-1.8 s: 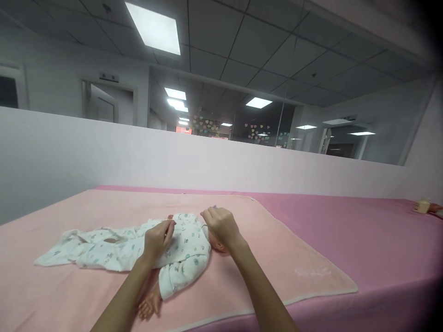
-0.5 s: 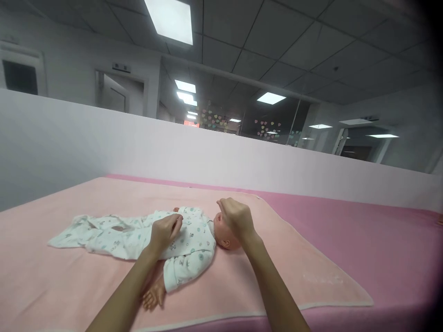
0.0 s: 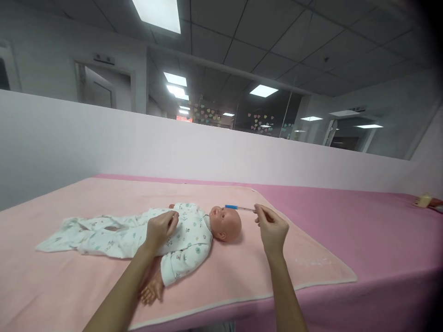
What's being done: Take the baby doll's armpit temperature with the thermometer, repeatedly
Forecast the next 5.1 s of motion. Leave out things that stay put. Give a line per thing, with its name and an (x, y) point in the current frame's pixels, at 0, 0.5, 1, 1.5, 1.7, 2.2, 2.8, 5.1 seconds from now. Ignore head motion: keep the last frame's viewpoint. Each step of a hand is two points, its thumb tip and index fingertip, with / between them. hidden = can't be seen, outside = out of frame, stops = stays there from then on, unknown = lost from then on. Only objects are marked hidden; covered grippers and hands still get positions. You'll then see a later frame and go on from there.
thermometer with blue cap: (242, 208) (262, 245) (257, 249) stops
left hand: (175, 216)/(174, 223) (176, 217)/(175, 224) (191, 204)/(192, 210) (198, 218)/(200, 220) (195, 219)/(199, 219) (197, 215)/(198, 219) (199, 215)/(199, 218) (183, 218)/(186, 221)
right hand: (258, 207)/(256, 207) (269, 245)/(267, 249) (263, 253)/(264, 259) (210, 219)/(208, 223) (199, 219)/(197, 221) (200, 220)/(200, 224) (200, 222)/(198, 223) (202, 204)/(205, 229)

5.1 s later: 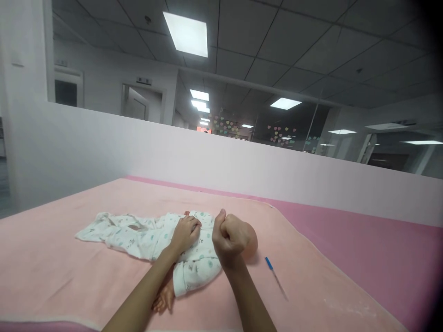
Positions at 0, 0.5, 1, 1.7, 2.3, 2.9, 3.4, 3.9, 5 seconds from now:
left hand: (199, 224)/(202, 227) (195, 224)/(202, 224) (198, 224)/(203, 218) (198, 223)/(201, 220) (198, 223)/(201, 225) (183, 216)/(186, 219) (182, 218)/(187, 219) (183, 224)/(190, 221) (184, 224)/(191, 221)
right hand: (222, 213)/(223, 239) (203, 230)/(201, 232) (201, 228)/(201, 231) (202, 227)/(199, 229) (204, 227)/(200, 226) (197, 232)/(192, 230) (185, 230)/(185, 228) stops

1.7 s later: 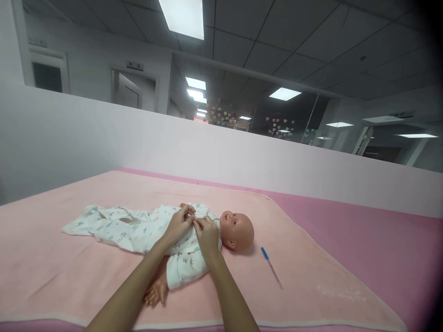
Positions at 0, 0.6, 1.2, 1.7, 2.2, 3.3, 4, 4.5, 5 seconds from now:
left hand: (192, 217)/(195, 214) (192, 217)/(196, 218) (176, 210)/(180, 213) (176, 212)/(181, 213) (177, 218)/(184, 215) stops
right hand: (196, 221)/(194, 223) (198, 221)/(195, 220) (191, 226)/(186, 224) (179, 224)/(178, 222) stops

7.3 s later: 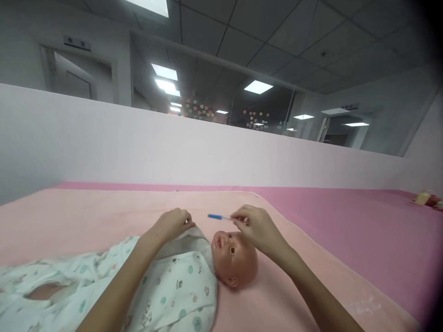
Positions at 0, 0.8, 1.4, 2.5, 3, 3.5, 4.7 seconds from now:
thermometer with blue cap: (226, 218) (195, 235) hidden hidden hidden hidden hidden
white patterned baby onesie: (114, 277) (111, 277) (115, 282) (111, 286) (118, 284) (115, 284) (127, 278)
left hand: (194, 223)/(188, 230) (198, 224)/(191, 233) (196, 230)/(192, 239) (179, 236)/(182, 231) unknown
right hand: (239, 220)/(230, 222) (207, 231)/(201, 232) (209, 233)/(202, 231) unknown

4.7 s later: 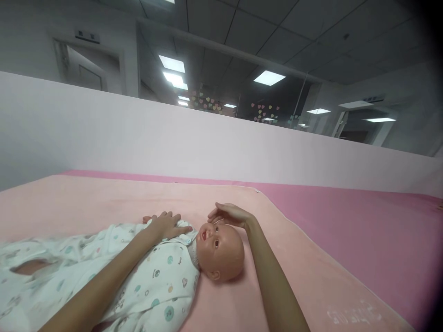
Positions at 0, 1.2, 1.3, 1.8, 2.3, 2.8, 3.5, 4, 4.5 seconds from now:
right hand: (215, 205)/(209, 219) (223, 221)/(209, 232) (223, 219)/(210, 230) (222, 220)/(210, 232) (219, 220)/(209, 235) (219, 222)/(207, 235) (223, 219)/(210, 227) stops

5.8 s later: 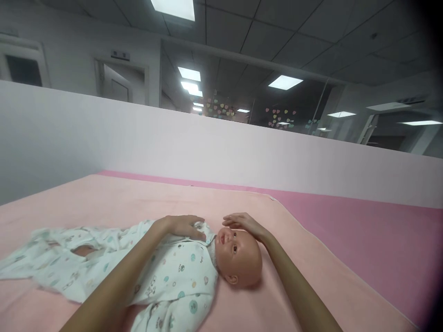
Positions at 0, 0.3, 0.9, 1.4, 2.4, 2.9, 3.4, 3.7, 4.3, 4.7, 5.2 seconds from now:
thermometer with blue cap: hidden hidden hidden hidden (197, 227) (223, 203) (209, 188) (208, 186) (206, 182) stops
white patterned baby onesie: (125, 255) (122, 251) (125, 251) (115, 254) (117, 254) (133, 264) stops
left hand: (202, 234)/(203, 217) (193, 254)/(206, 233) (197, 220)/(193, 227) (201, 222)/(197, 229) (197, 216)/(197, 221) (190, 245)/(195, 238) (190, 191)/(193, 179) (187, 186)/(188, 183) (182, 182)/(181, 178) stops
right hand: (232, 217)/(224, 220) (211, 219)/(211, 214) (204, 227)/(199, 234) (197, 239)/(191, 239) (211, 231)/(204, 234) (247, 202)/(231, 199) (236, 193)/(229, 180) (235, 192)/(230, 179) (239, 188)/(238, 178) stops

